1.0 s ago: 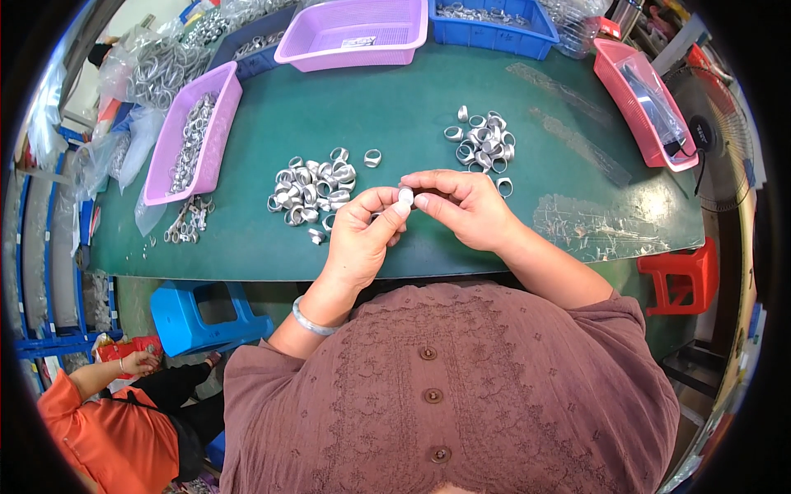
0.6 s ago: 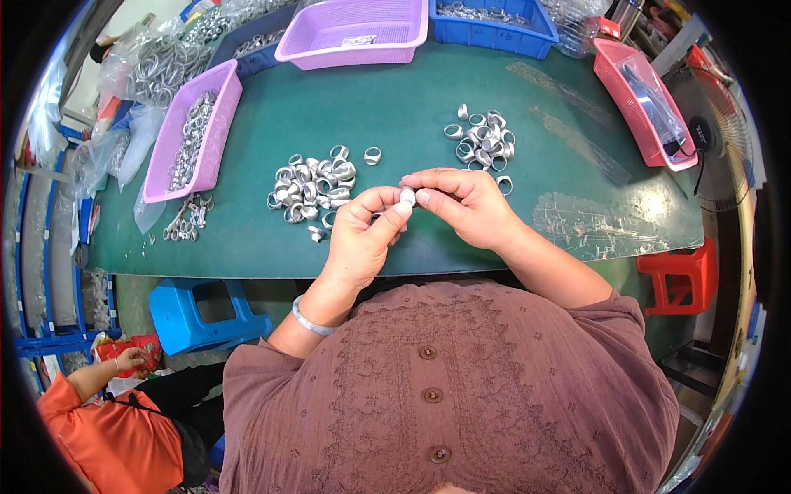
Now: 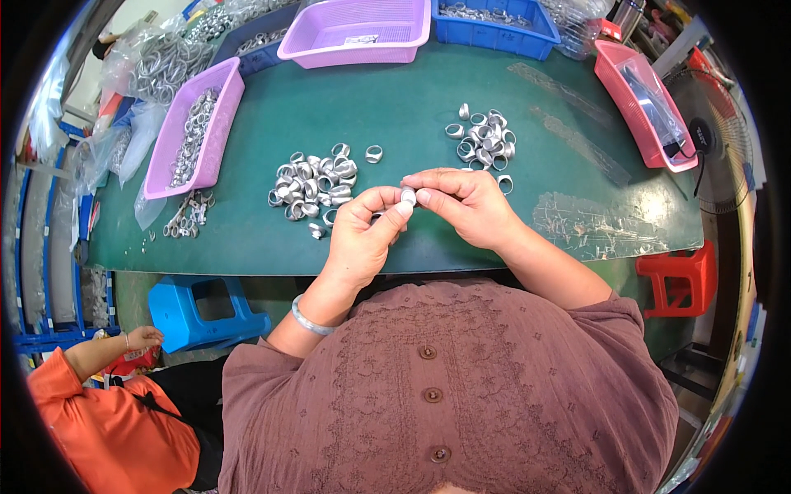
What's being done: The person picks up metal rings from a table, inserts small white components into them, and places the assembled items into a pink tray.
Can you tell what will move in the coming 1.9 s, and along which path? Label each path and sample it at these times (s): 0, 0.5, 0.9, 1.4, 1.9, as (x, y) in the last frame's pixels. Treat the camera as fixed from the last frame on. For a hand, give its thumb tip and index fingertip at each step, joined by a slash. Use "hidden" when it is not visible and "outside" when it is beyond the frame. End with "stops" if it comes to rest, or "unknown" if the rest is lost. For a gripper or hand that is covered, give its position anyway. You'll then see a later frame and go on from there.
left hand: (407, 205)/(411, 200) (407, 205)/(410, 201) (388, 193)/(401, 195) stops

